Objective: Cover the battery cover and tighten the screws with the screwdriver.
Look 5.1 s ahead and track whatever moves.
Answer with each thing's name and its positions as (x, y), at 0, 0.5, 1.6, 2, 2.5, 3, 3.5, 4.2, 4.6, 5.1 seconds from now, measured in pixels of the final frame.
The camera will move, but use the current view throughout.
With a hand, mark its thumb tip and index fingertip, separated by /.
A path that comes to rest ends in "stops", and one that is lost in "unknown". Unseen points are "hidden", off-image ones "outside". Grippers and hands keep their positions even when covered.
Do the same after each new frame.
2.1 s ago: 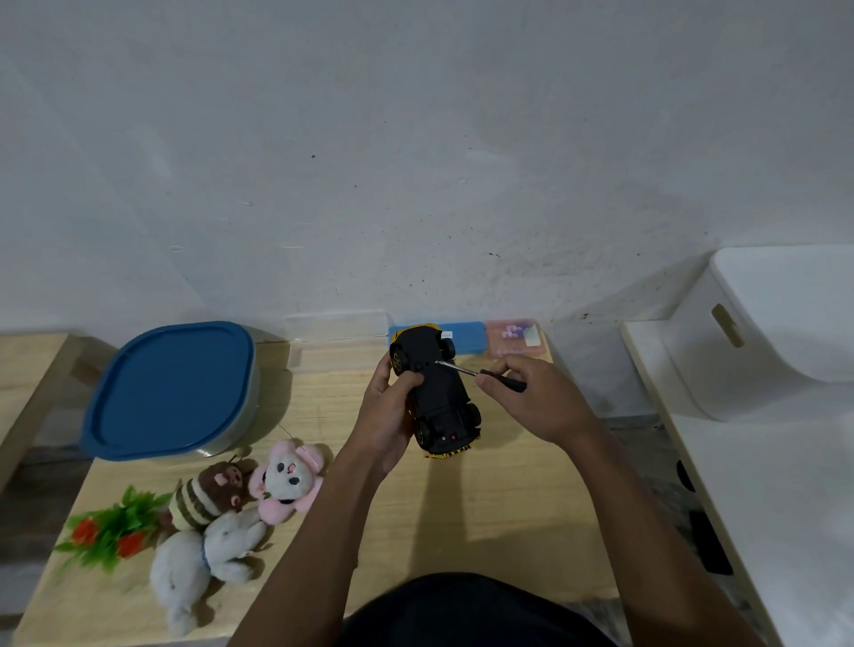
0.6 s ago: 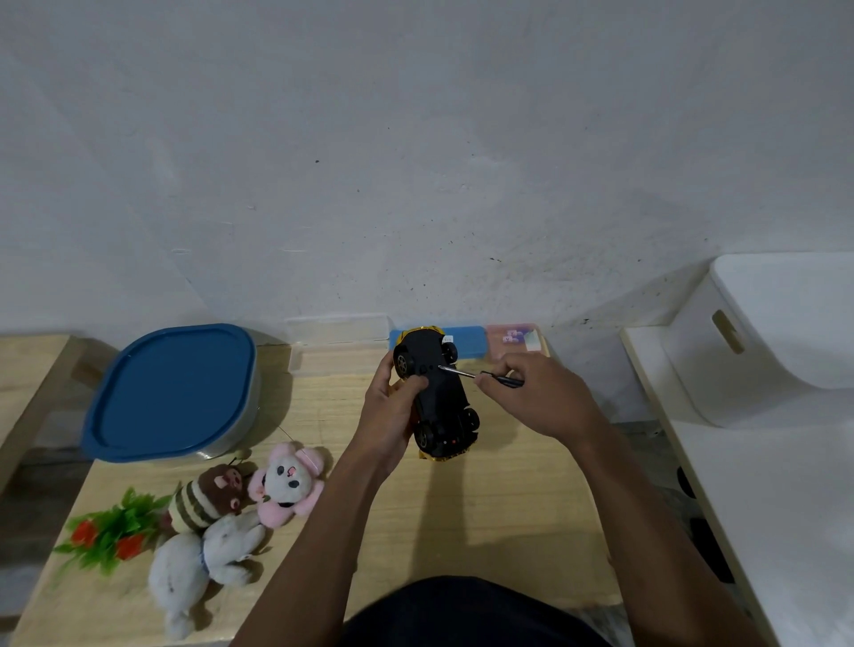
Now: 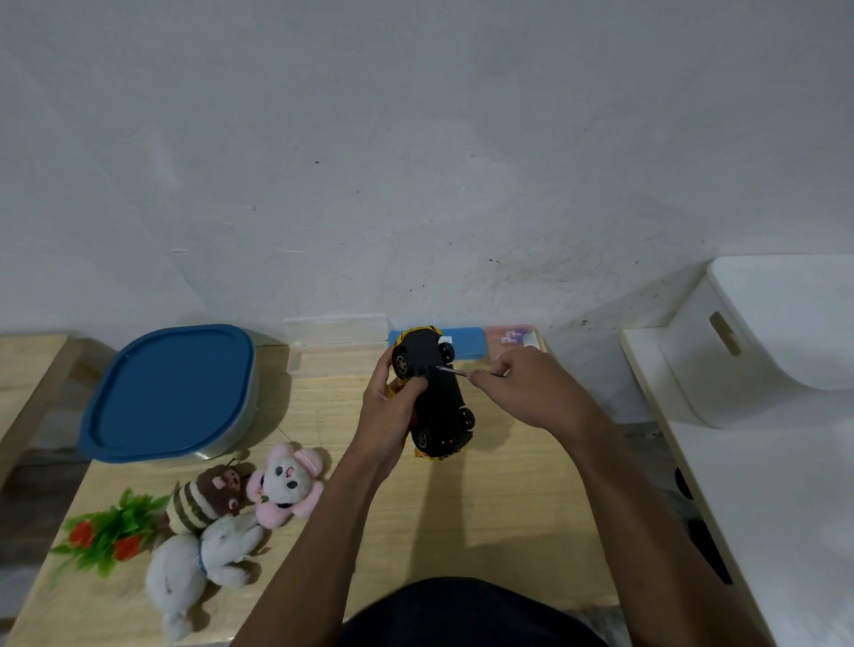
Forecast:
yellow toy car: (432, 392) (432, 394) (423, 356) (418, 353) (411, 346) (410, 349) (409, 349) (409, 349) (405, 358) (401, 354)
black-handled screwdriver: (475, 374) (470, 373) (473, 337) (463, 332) (468, 327) (469, 331) (468, 330) (465, 329) (459, 338) (454, 335)
left hand: (427, 383)/(416, 341) (427, 385)/(420, 343) (420, 347)/(416, 301) (415, 341)/(412, 296) (409, 334)/(404, 284) (407, 336)/(401, 287) (408, 335)/(400, 285) (406, 336)/(401, 286) (403, 345)/(398, 294) (396, 341)/(391, 293)
right hand: (472, 370)/(498, 396) (469, 364)/(495, 386) (469, 348)/(479, 336) (466, 330)/(482, 346) (463, 337)/(479, 330) (461, 342)/(480, 332) (461, 336)/(481, 333) (456, 332)/(479, 332) (449, 343)/(469, 339) (448, 347)/(464, 334)

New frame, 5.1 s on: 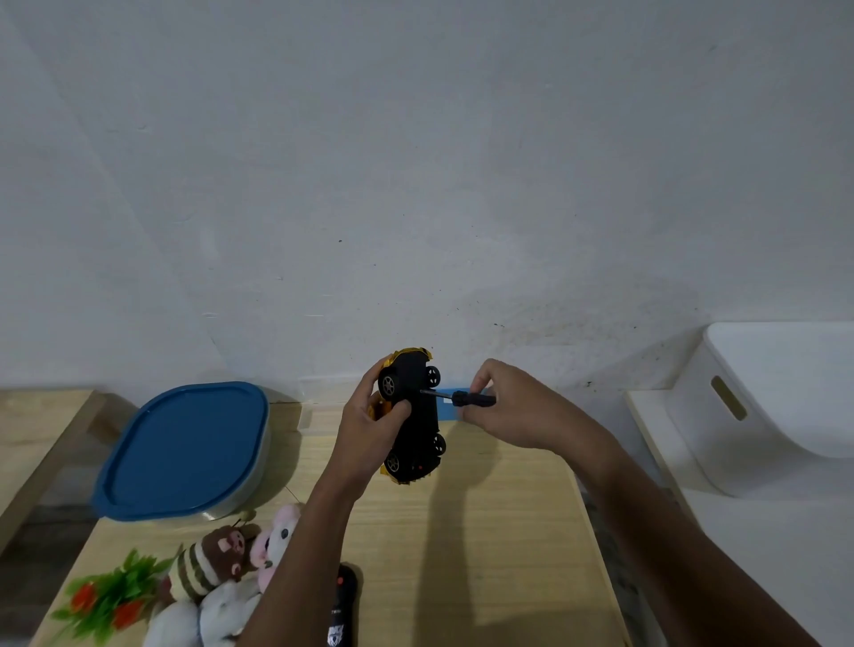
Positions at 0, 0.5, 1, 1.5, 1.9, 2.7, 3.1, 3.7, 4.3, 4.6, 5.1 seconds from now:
yellow toy car: (411, 415) (408, 419) (405, 418) (406, 423) (408, 433) (399, 423) (400, 422) (407, 438) (401, 431) (397, 458) (434, 525)
black-handled screwdriver: (462, 398) (455, 399) (451, 407) (456, 407) (454, 410) (445, 409) (439, 420) (453, 421) (455, 430) (477, 428) (516, 423)
left hand: (407, 402)/(403, 356) (405, 405)/(400, 359) (403, 403)/(398, 358) (407, 410)/(402, 364) (407, 418)/(406, 373) (398, 407)/(393, 364) (400, 408)/(396, 363) (409, 425)/(404, 380) (399, 418)/(389, 376) (403, 434)/(381, 393) (445, 496)/(414, 459)
right hand: (456, 409)/(471, 396) (453, 407)/(470, 405) (450, 423)/(466, 430) (453, 413)/(473, 411) (452, 411)/(470, 416) (443, 415)/(459, 419) (437, 430)/(447, 439) (450, 424)/(467, 431) (452, 424)/(449, 446) (474, 416)/(474, 448) (502, 415)/(505, 446)

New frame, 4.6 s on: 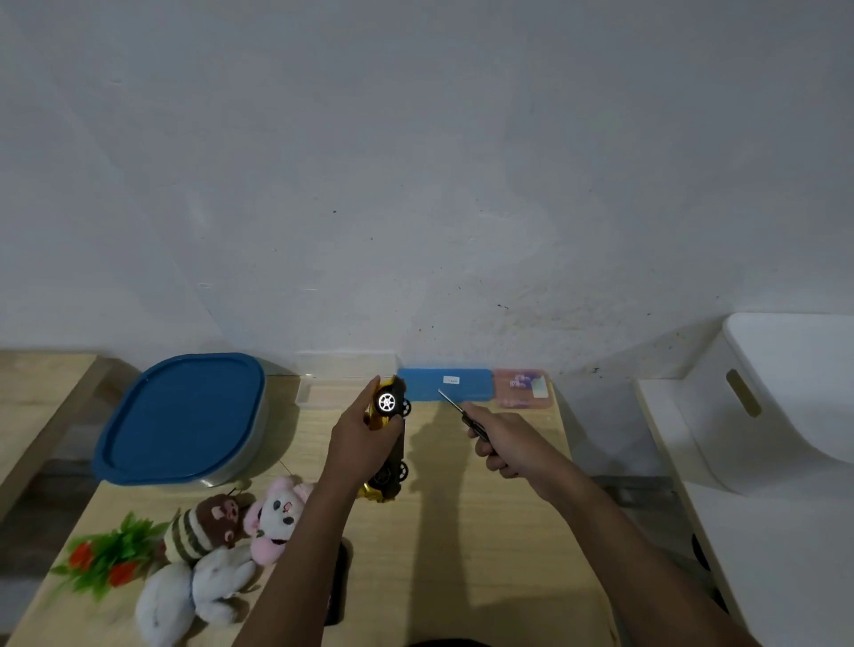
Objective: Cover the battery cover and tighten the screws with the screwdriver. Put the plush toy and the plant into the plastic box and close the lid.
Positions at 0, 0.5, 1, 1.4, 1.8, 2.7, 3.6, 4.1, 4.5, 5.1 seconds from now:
yellow toy car: (388, 439) (427, 505) (439, 498) (433, 502) (408, 493) stops
black-handled screwdriver: (466, 418) (498, 415) (509, 424) (491, 427) (427, 410) (349, 390) stops
blue plastic lid: (181, 419) (181, 419) (181, 419) (181, 419) (181, 419) (181, 419) (181, 419) (181, 419) (181, 419) (212, 415)
left hand: (396, 415)/(376, 372) (438, 477)/(409, 439) (450, 477)/(416, 445) (448, 493)/(406, 457) (351, 398)/(312, 405) (302, 397)/(313, 407) (307, 380)/(316, 396) (301, 378)/(305, 375) (98, 403)/(93, 399) (122, 439)/(135, 439)
right hand: (468, 401)/(467, 434) (498, 402)/(500, 434) (509, 411)/(509, 442) (493, 417)/(491, 447) (430, 409)/(434, 424) (353, 379)/(355, 353) (360, 408)/(353, 384) (349, 396)/(348, 383) (272, 421)/(267, 410) (113, 476)/(141, 429)

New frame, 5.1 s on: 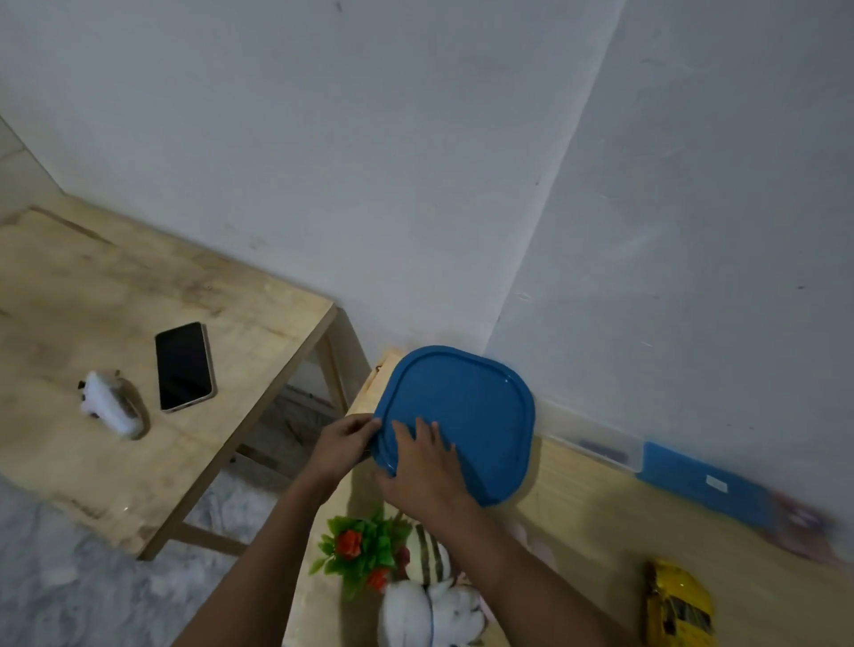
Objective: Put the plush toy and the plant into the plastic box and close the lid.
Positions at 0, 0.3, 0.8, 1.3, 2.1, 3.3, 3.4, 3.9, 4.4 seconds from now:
blue plastic lid: (455, 423) (456, 425) (461, 411) (616, 417) (596, 490) stops
small potted plant with orange flowers: (362, 552) (362, 552) (362, 552) (362, 552) (362, 552) (362, 552) (362, 552) (362, 552) (360, 524)
white plush toy: (427, 615) (427, 615) (427, 615) (427, 615) (427, 615) (436, 619) (436, 619) (391, 640) (395, 609)
pink flower plush: (527, 550) (527, 550) (527, 550) (527, 550) (527, 550) (488, 579) (488, 580) (493, 600) (495, 595)
left hand: (379, 420)/(388, 423) (379, 417)/(389, 420) (378, 413)/(389, 418) (378, 413)/(380, 418) (374, 412)/(371, 412) (475, 634)/(393, 559) (471, 643)/(396, 561) outside/(330, 558) (416, 586)/(355, 532)
right hand: (378, 465)/(399, 418) (377, 457)/(400, 419) (382, 419)/(400, 405) (696, 444)/(693, 426) (645, 521)/(699, 533) (495, 612)/(473, 521) (496, 614)/(470, 519) (483, 616)/(428, 531) (465, 585)/(438, 509)

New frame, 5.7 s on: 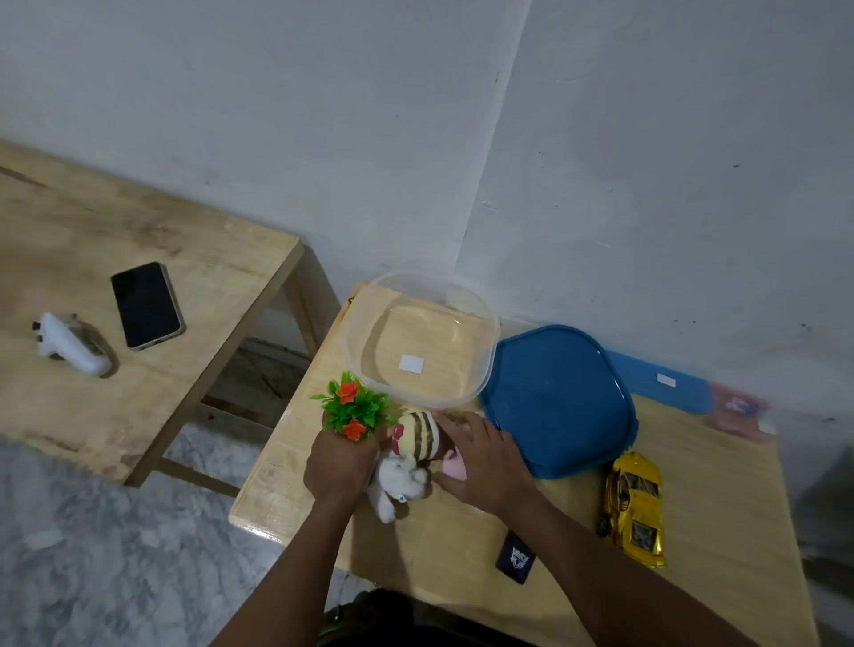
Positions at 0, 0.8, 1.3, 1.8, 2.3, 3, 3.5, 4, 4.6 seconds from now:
small potted plant with orange flowers: (352, 407) (355, 409) (336, 408) (374, 278) (406, 319) (388, 318) stops
white plush toy: (394, 482) (388, 481) (373, 488) (403, 366) (420, 381) (395, 374) stops
striped brown cake plush: (419, 436) (425, 442) (441, 436) (459, 301) (450, 297) (417, 312) (428, 312) stops
pink flower plush: (458, 466) (470, 488) (474, 504) (472, 375) (465, 366) (423, 366) (443, 366) stops
black remote control: (518, 554) (518, 554) (518, 554) (518, 554) (518, 554) (518, 554) (518, 554) (518, 554) (534, 505)
left hand: (382, 432)/(350, 426) (370, 427)/(345, 416) (353, 422)/(338, 426) (386, 304)/(373, 308) (421, 329)/(399, 326) (347, 319)/(352, 319) (355, 317)/(352, 319) (349, 322)/(347, 317) (348, 323)/(347, 318)
right hand: (432, 476)/(438, 413) (432, 465)/(434, 412) (443, 469)/(451, 416) (446, 325)/(453, 318) (447, 308)/(463, 299) (427, 340)/(430, 337) (534, 361)/(536, 352) (524, 471)/(594, 472) (522, 482)/(550, 477)

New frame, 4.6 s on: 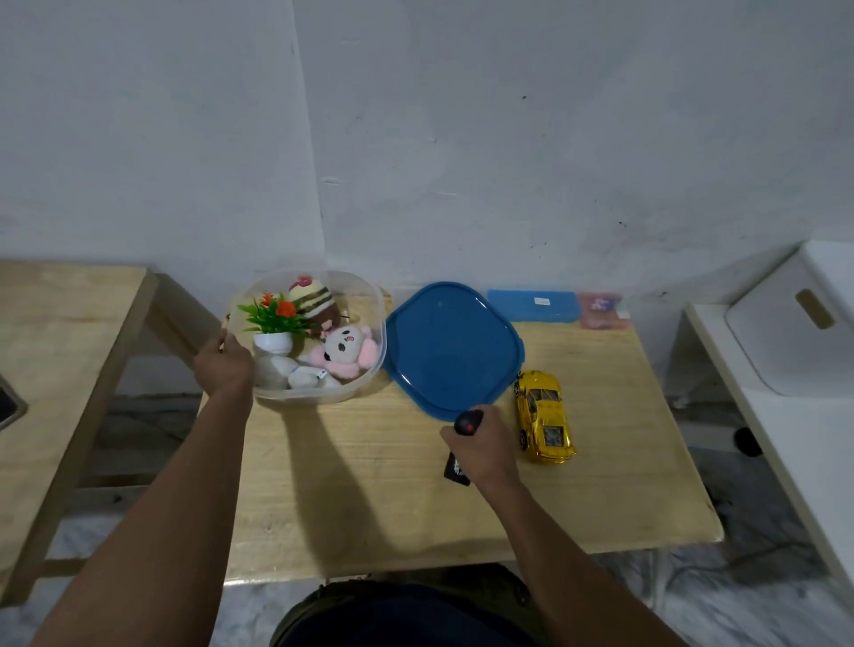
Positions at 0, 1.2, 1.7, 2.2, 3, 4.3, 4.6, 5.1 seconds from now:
blue plastic lid: (452, 351) (452, 351) (452, 351) (452, 351) (457, 351) (324, 309) (314, 314) (312, 335)
small potted plant with orange flowers: (274, 321) (274, 321) (258, 311) (283, 326) (283, 326) hidden hidden hidden
black remote control: (463, 446) (337, 262) (339, 294) (352, 309) (352, 309) hidden hidden hidden
left hand: (229, 339)/(227, 335) (266, 275)/(269, 274) (294, 301)/(299, 311) (266, 278)/(259, 260) (233, 318)/(238, 315) (267, 299)/(279, 319) (226, 310)/(231, 302) (231, 336)/(239, 339)
right hand: (444, 430)/(467, 415) (332, 269)/(337, 249) (341, 295)/(338, 292) (375, 281)/(372, 267) (452, 389)/(503, 378) (419, 286)/(398, 278) (381, 265)/(373, 265) (371, 301)/(376, 282)

